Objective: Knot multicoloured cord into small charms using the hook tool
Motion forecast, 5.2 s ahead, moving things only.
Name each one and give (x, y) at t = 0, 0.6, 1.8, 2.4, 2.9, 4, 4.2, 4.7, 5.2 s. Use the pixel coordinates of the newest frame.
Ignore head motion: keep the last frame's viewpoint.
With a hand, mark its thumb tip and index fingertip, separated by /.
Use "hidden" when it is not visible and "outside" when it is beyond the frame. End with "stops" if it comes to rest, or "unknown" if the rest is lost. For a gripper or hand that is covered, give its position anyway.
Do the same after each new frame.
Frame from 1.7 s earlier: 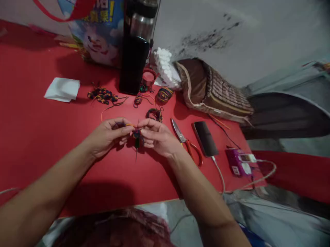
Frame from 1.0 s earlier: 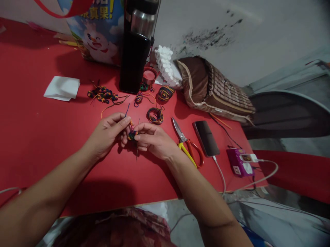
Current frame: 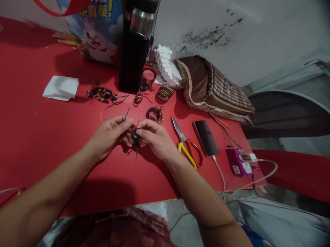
multicoloured knotted cord charm: (135, 134) (133, 130) (134, 132) (135, 128) (134, 130) (133, 134) (132, 133) (134, 129) (134, 129)
left hand: (137, 120)/(133, 128) (137, 124)/(131, 130) (136, 129)/(132, 130) (137, 127)/(133, 127) (136, 128)/(131, 128) (135, 130)/(132, 132) (136, 127)/(132, 130) (138, 136)/(134, 124) (138, 135)/(134, 124)

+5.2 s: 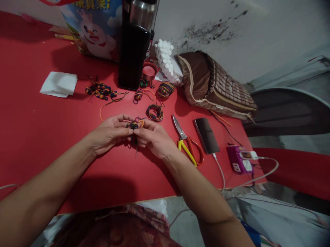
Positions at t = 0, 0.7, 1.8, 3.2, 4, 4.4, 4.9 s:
left hand: (138, 132)/(133, 122) (136, 124)/(135, 126) (134, 123)/(132, 122) (131, 127)/(132, 115) stops
right hand: (134, 129)/(139, 128) (139, 121)/(141, 125) (134, 130)/(137, 130) (131, 129)/(135, 126) (133, 128)/(135, 127) stops

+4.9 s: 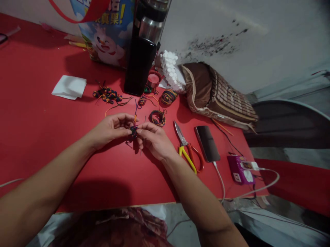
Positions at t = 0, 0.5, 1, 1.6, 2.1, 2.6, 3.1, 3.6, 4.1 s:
left hand: (136, 132)/(137, 121) (135, 132)/(136, 122) (137, 131)/(136, 125) (136, 133)/(135, 125) (135, 124)/(133, 117) (137, 128)/(135, 119) (135, 127)/(135, 120) (133, 123)/(134, 116) (137, 131)/(137, 124)
right hand: (137, 130)/(138, 130) (136, 133)/(139, 131) (136, 132)/(137, 131) (134, 133)/(136, 132) (135, 131)/(136, 129) (139, 128)/(140, 132) (140, 127)/(140, 132) (136, 131)/(141, 129) (144, 122)/(143, 123)

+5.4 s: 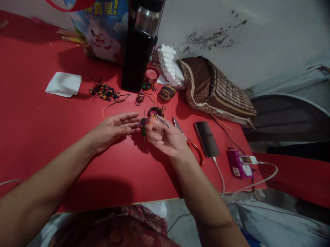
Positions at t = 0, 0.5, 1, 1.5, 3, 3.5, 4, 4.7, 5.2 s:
multicoloured knotted cord charm: (145, 123) (141, 129) (141, 129) (141, 128) (132, 125) (134, 126) stops
green-handled thin metal hook tool: (144, 132) (144, 123) (144, 123) (144, 123) (144, 127) (144, 121) stops
left hand: (137, 130)/(140, 115) (129, 125)/(139, 119) (131, 124)/(141, 119) (133, 125)/(140, 119) (136, 126)/(135, 118) (139, 131)/(138, 119) (140, 130)/(139, 119) (137, 128)/(135, 118) (138, 127)/(136, 119)
right hand: (153, 119)/(152, 123) (148, 118)/(150, 118) (149, 117)/(151, 118) (149, 116)/(150, 118) (145, 123)/(141, 119) (140, 128)/(134, 127) (140, 128)/(140, 129) (137, 130)/(133, 130) (139, 129)/(138, 131)

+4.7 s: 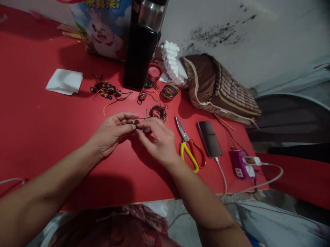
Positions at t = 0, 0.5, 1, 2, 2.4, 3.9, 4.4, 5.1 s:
multicoloured knotted cord charm: (135, 123) (136, 124) (137, 124) (137, 124) (139, 127) (142, 123) (139, 125) (142, 123)
left hand: (139, 127)/(137, 117) (140, 126)/(138, 118) (142, 128)/(139, 119) (139, 130)/(140, 119) (139, 127)/(142, 117) (135, 124)/(141, 125) (134, 126)/(138, 130) (137, 126)/(140, 127)
right hand: (139, 130)/(135, 129) (141, 128)/(140, 131) (142, 129)/(141, 132) (137, 128)/(142, 129) (140, 128)/(144, 128) (142, 123)/(143, 124) (138, 126)/(139, 129) (142, 123)/(144, 129)

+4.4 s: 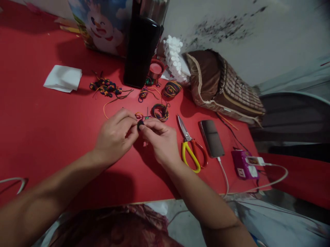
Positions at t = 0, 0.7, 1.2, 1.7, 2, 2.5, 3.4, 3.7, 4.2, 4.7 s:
multicoloured knotted cord charm: (140, 124) (144, 122) (152, 116) (141, 121) (148, 123) (142, 125) (139, 128) (137, 133) (134, 126) (133, 125)
green-handled thin metal hook tool: (147, 118) (148, 119) (148, 129) (147, 120) (148, 130) (147, 119) (147, 119) (148, 119) (148, 120) hidden
left hand: (135, 125)/(139, 129) (138, 125)/(141, 126) (137, 119)/(133, 121) (144, 130)/(140, 126) (142, 149)/(145, 151) (145, 126)/(138, 128) (144, 124)/(142, 123) (144, 130)/(144, 121) (140, 127)/(138, 119) (140, 124)/(138, 126)
right hand: (139, 126)/(140, 128) (143, 122)/(145, 128) (154, 118)/(155, 122) (148, 124)/(148, 127) (158, 121)/(152, 121) (150, 128)/(140, 131) (141, 130)/(143, 134) (141, 131)/(142, 133) (142, 129)/(145, 134) (144, 115)/(141, 125)

